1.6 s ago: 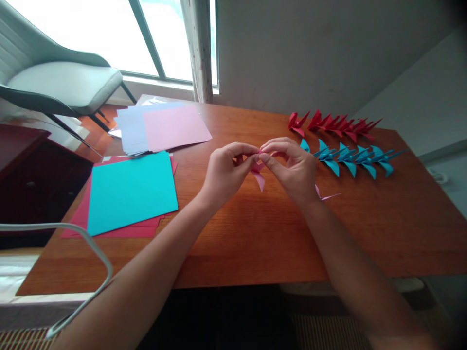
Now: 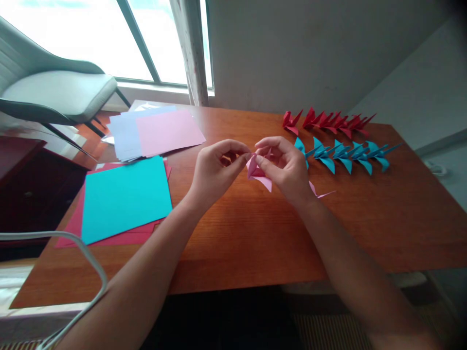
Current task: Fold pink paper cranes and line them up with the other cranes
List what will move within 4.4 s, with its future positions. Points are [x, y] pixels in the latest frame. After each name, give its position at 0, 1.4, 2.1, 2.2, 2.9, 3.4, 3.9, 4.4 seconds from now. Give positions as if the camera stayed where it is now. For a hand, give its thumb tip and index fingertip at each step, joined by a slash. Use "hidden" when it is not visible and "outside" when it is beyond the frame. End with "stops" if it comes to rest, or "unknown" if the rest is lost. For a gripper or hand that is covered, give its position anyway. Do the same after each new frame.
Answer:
left hand: [251, 157]/[251, 158] [250, 155]/[253, 156] [256, 163]/[251, 173] [255, 164]/[250, 172] [254, 163]/[247, 172] [252, 162]/[248, 168] [251, 160]/[250, 163] [253, 161]/[251, 164]
right hand: [254, 158]/[257, 150] [254, 155]/[259, 153] [253, 161]/[253, 155] [252, 163]/[252, 152] [248, 166]/[252, 152] [247, 163]/[251, 158] [249, 161]/[251, 158] [250, 160]/[252, 158]

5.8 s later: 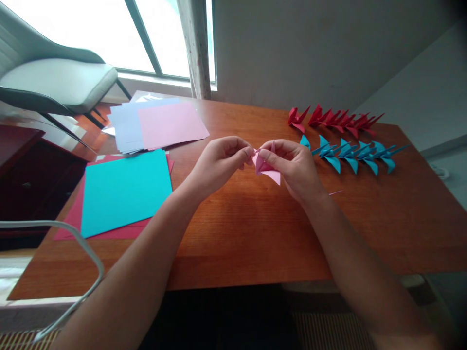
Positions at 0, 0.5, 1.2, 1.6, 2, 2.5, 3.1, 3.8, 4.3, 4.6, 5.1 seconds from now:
pink paper crane: [263, 165] [263, 166] [259, 154] [261, 149] [260, 152] [262, 159] [263, 165] stops
right hand: [259, 152]/[260, 156] [259, 153]/[259, 156] [258, 156]/[258, 155] [261, 154]/[259, 152] [260, 155]/[258, 154] [260, 154]/[264, 159] [260, 156]/[264, 163] [258, 158]/[262, 165] [257, 158]/[263, 164] [257, 155]/[261, 161] [261, 154]/[261, 159]

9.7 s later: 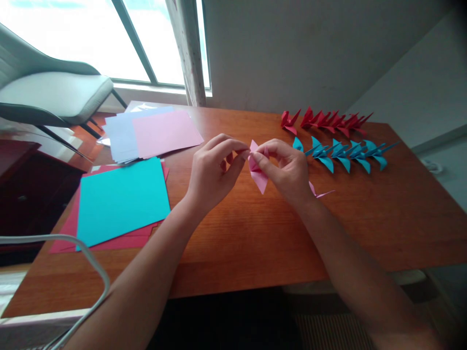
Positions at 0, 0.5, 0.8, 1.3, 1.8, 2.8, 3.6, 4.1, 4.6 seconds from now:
left hand: [247, 154]/[248, 157] [254, 157]/[253, 166] [255, 158]/[253, 164] [254, 159]/[250, 165] [254, 160]/[250, 164] [256, 160]/[252, 165] [252, 159]/[247, 166] [248, 161]/[246, 165] [247, 161]/[245, 164]
right hand: [253, 155]/[255, 161] [253, 156]/[255, 161] [252, 158]/[254, 162] [252, 157]/[254, 162] [250, 159]/[253, 165] [253, 157]/[255, 166] [252, 159]/[252, 161] [247, 164]/[250, 167] [248, 162]/[252, 169]

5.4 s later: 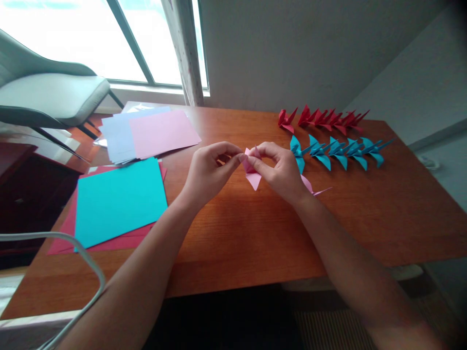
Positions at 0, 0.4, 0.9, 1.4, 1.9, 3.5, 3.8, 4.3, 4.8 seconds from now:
pink paper crane: [251, 167] [251, 166] [250, 162] [252, 144] [253, 151] [206, 158] [241, 158] [246, 162] [243, 163]
left hand: [247, 156]/[245, 161] [246, 155]/[242, 161] [243, 145]/[235, 163] [251, 162]/[248, 170] [254, 162]/[249, 166] [225, 133]/[224, 140] [225, 138]/[221, 145] [238, 148]/[232, 153] [238, 152]/[234, 156]
right hand: [245, 157]/[251, 167] [245, 157]/[248, 163] [249, 153]/[251, 159] [272, 139]/[268, 133] [261, 142]/[261, 144] [273, 128]/[276, 138] [283, 126]/[263, 144] [262, 138]/[259, 155] [245, 160]/[252, 174]

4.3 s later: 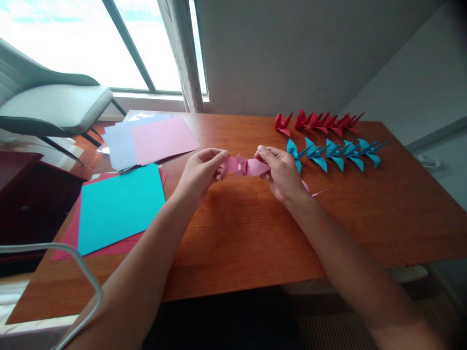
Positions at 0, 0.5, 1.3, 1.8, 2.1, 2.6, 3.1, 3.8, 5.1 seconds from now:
pink paper crane: [242, 166] [239, 167] [241, 151] [250, 138] [247, 128] [227, 139] [226, 143] [239, 142] [237, 133]
left hand: [235, 153]/[229, 158] [234, 157]/[231, 161] [227, 145]/[230, 162] [219, 130]/[227, 152] [210, 127]/[219, 143] [179, 123]/[192, 146] [186, 132]/[196, 146] [185, 130]/[199, 154] [206, 128]/[214, 149]
right hand: [257, 143]/[256, 159] [241, 165]/[249, 177] [260, 139]/[253, 160] [277, 132]/[273, 154] [273, 131]/[275, 141] [260, 134]/[252, 159] [265, 134]/[254, 162] [282, 136]/[272, 150] [264, 137]/[254, 157]

